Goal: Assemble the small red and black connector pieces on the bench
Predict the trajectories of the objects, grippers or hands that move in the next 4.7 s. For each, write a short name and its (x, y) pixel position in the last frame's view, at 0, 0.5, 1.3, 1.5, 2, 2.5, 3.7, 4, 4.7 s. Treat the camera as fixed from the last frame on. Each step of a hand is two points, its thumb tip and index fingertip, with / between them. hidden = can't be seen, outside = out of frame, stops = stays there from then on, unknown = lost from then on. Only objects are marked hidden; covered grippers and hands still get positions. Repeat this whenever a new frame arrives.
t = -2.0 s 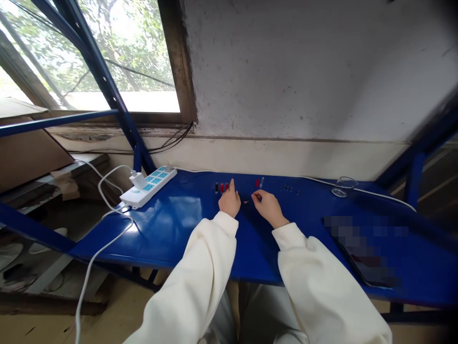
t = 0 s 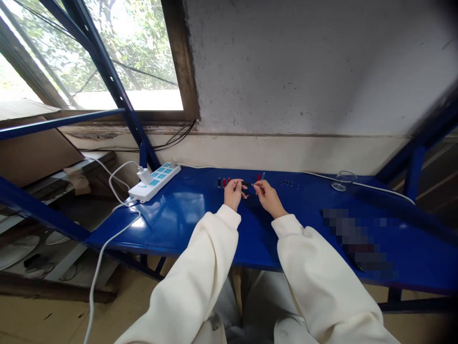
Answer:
black connector piece: (247, 184) (245, 182) (250, 189) (250, 189) (261, 187) (259, 180) stops
red connector piece: (229, 180) (229, 180) (229, 180) (229, 180) (229, 180) (229, 180) (229, 180) (229, 180) (239, 182)
left hand: (241, 180)/(242, 181) (246, 183)/(247, 184) (248, 186)/(251, 186) (247, 185)/(251, 186) (244, 190)/(248, 188) (245, 191)/(250, 190) (247, 193)/(251, 192) (242, 191)/(245, 186) (233, 186)/(229, 175)
right hand: (256, 187)/(255, 186) (256, 184)/(256, 185) (249, 193)/(249, 194) (248, 193)/(250, 196) (260, 189)/(261, 191) (259, 183)/(260, 186) (260, 184)/(264, 185) (260, 183)/(263, 184) (258, 186)/(258, 189)

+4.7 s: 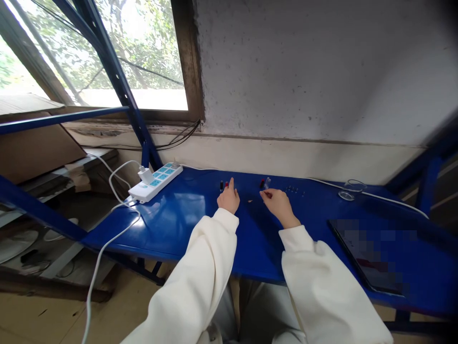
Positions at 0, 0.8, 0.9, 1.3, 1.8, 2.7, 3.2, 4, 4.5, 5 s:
red connector piece: (242, 188) (255, 190) (254, 190) (251, 187) (250, 188) (251, 197) (264, 192) (263, 188) stops
left hand: (235, 190)/(232, 178) (252, 190)/(253, 188) (251, 190)/(252, 187) (247, 187)/(248, 185) (248, 186)/(246, 186) (252, 191)/(251, 191) (249, 194)/(250, 195) (250, 200)/(254, 200) (251, 200)/(255, 200) (245, 194)/(242, 185)
right hand: (262, 192)/(261, 195) (265, 187)/(261, 197) (264, 187)/(261, 196) (265, 188)/(262, 192) (271, 185)/(266, 190) (249, 202)/(250, 203) (262, 195)/(264, 198) (261, 191)/(263, 193) (265, 192)/(268, 194) (264, 191)/(268, 193)

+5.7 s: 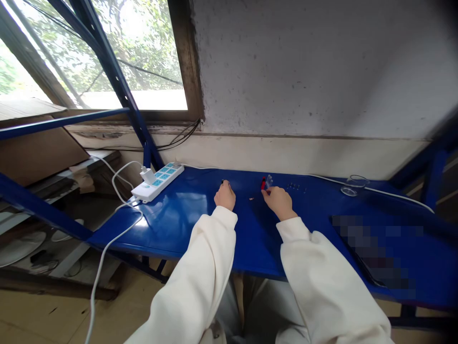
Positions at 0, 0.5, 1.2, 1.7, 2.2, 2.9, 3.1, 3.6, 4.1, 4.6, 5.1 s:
red connector piece: (242, 187) (252, 188) (250, 188) (243, 186) (254, 191) (262, 189) (263, 189) (263, 189) (263, 189) (263, 189) hidden
black connector piece: (223, 184) (223, 184) (223, 184) (223, 184) (223, 184) (223, 184) (223, 184) (223, 184) (223, 184) (225, 183) (246, 182)
left hand: (231, 187)/(231, 182) (251, 186)/(252, 186) (252, 188)/(250, 188) (248, 186)/(246, 188) (259, 193)/(256, 193) (263, 193)/(262, 192) (264, 192)/(262, 191) (262, 191)/(259, 188) (235, 185)/(211, 179) (233, 179)/(229, 182) (249, 185)/(249, 183)
right hand: (264, 191)/(267, 194) (259, 185)/(257, 195) (258, 192)/(255, 189) (271, 193)/(272, 193) (269, 192)/(271, 193) (269, 193)/(270, 194) (269, 193)/(270, 193) (269, 193)/(271, 194) (263, 194)/(266, 201) (257, 192)/(261, 201) (256, 189)/(254, 195)

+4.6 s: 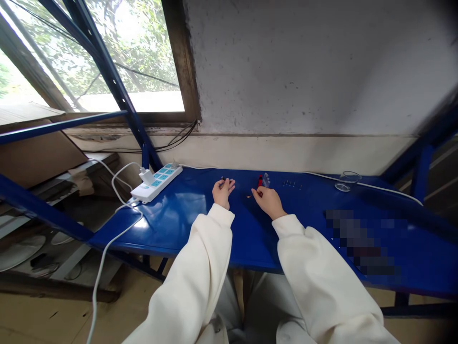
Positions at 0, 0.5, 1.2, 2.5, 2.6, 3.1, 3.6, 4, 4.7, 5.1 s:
black connector piece: (223, 182) (243, 181) (243, 180) (247, 184) stops
left hand: (230, 178)/(227, 180) (246, 183)/(246, 181) (245, 182)/(246, 182) (242, 182)/(243, 182) (242, 182)/(243, 181) (242, 181)/(242, 180) (243, 182)/(244, 189) (239, 180)/(239, 194) (246, 184)/(246, 184) (243, 183)/(244, 182)
right hand: (253, 190)/(258, 198) (253, 187)/(250, 193) (251, 188)/(251, 192) stops

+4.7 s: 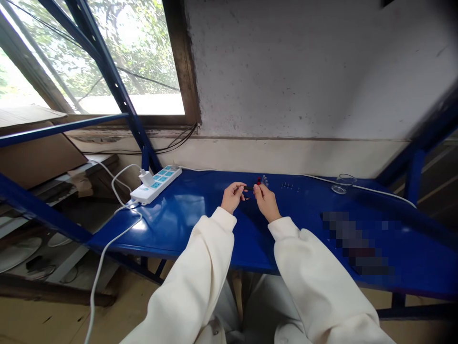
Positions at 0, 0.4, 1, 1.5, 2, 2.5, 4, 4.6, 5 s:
clear plastic tube: hidden hidden (250, 187) (250, 188) (257, 192) (266, 193) hidden hidden hidden
left hand: (245, 186)/(245, 186) (242, 185)/(243, 184) (238, 183)/(238, 184) (243, 186)/(243, 184) (246, 187)/(243, 187) (261, 193)/(259, 193) (246, 189)/(245, 188) (249, 193)/(250, 191) (253, 196)/(256, 192)
right hand: (256, 187)/(254, 193) (255, 189)/(252, 191) (255, 191)/(254, 188) (253, 194)/(248, 188) (260, 197)/(259, 197) (266, 195)/(267, 196) (256, 199)/(257, 200) stops

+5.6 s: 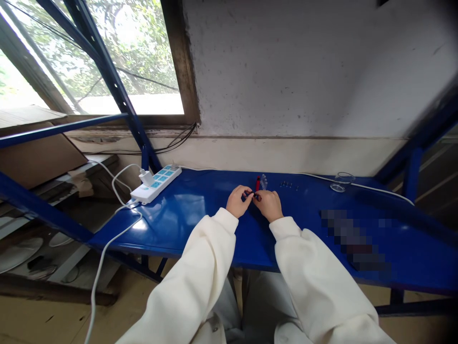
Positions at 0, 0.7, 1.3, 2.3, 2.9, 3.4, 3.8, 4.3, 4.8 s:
red connector piece: (258, 188) (258, 188) (258, 188) (258, 188) (258, 188) (257, 187) (257, 187) (255, 187) (248, 189)
black connector piece: (248, 193) (237, 187) (219, 184) stops
left hand: (251, 195)/(252, 193) (236, 185)/(238, 184) (218, 186)/(219, 182) (220, 189)/(221, 181) (221, 190)/(219, 177) (256, 197)/(260, 182) (256, 191)/(257, 187) (251, 189)/(252, 190) (244, 189)/(244, 191)
right hand: (256, 197)/(257, 200) (250, 198)/(250, 195) (251, 197)/(248, 197) (251, 197)/(249, 198) (257, 195)/(255, 196) (262, 197)/(262, 192) (260, 198)/(261, 191) (259, 197)/(260, 190) (258, 197)/(257, 193)

